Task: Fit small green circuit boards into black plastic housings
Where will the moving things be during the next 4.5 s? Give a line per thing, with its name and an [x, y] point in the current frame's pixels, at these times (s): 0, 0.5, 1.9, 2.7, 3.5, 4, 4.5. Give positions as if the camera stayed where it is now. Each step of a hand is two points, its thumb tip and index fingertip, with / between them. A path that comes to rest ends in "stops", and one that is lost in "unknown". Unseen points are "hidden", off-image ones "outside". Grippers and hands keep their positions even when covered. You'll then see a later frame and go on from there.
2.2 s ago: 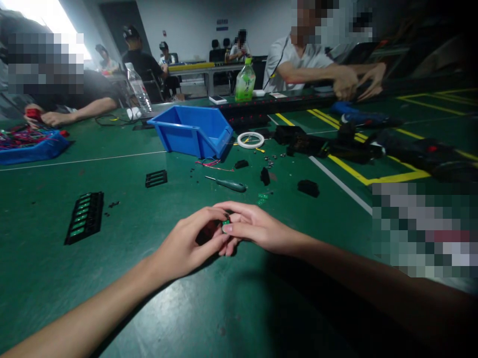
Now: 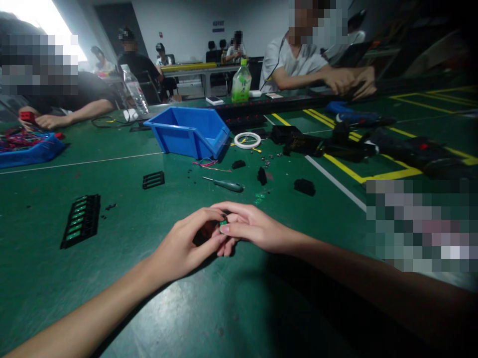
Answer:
small black housing with green circuit board: [223, 224] [224, 224] [223, 224] [224, 223] [224, 224] [224, 231] [224, 233]
right hand: [216, 230]/[204, 215] [217, 230]/[204, 214] [218, 229]/[204, 215] [219, 234]/[204, 219] [217, 237]/[205, 219] [227, 237]/[206, 216] [216, 221]/[203, 215]

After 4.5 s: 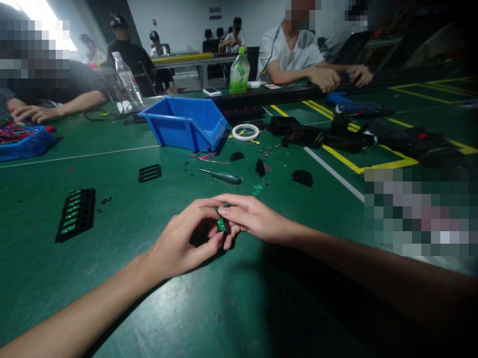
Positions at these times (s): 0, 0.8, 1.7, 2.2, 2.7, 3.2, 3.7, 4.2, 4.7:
right hand: [214, 213]/[201, 207] [215, 213]/[207, 216] stops

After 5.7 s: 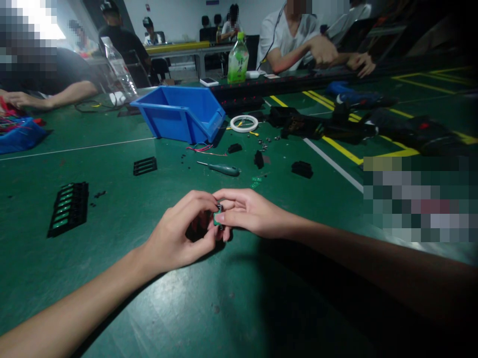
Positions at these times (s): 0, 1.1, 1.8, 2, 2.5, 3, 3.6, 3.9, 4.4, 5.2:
small black housing with green circuit board: [218, 215] [220, 214] [221, 210] [221, 210] [222, 208] [220, 208] [221, 207] [221, 207] [220, 207] [216, 225]
left hand: [216, 228]/[222, 213] [219, 230]/[224, 215] [219, 229]/[224, 217] [219, 229]/[223, 217] [218, 227]/[223, 213] [218, 227]/[221, 214] [220, 227]/[223, 214] [219, 227]/[222, 214] [219, 226]/[223, 211] [231, 253]/[231, 209]
right hand: [214, 219]/[207, 212] [215, 220]/[208, 212] [211, 222]/[208, 213] [212, 221]/[208, 212] [212, 222]/[207, 211] [209, 221]/[205, 222] [213, 221]/[210, 218] [214, 220]/[213, 219] [213, 219]/[212, 217] [214, 240]/[210, 241]

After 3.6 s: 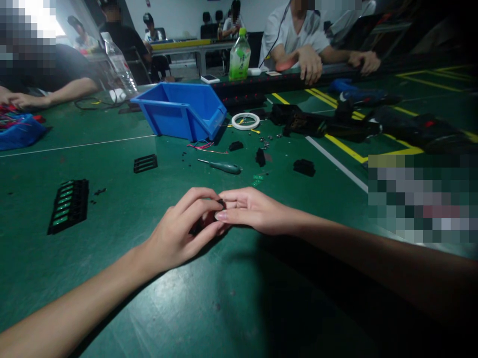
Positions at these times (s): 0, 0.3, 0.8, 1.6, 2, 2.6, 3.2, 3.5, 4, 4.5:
small black housing with green circuit board: [222, 206] [222, 206] [221, 206] [217, 224] stops
left hand: [221, 226]/[224, 213] [220, 226]/[223, 213] [220, 225]/[225, 210] [232, 252]/[232, 208] [233, 254]/[226, 223] [229, 245]/[216, 230] stops
right hand: [214, 220]/[211, 217] [215, 219]/[214, 218] [214, 218]/[213, 216] [215, 239]/[211, 240] stops

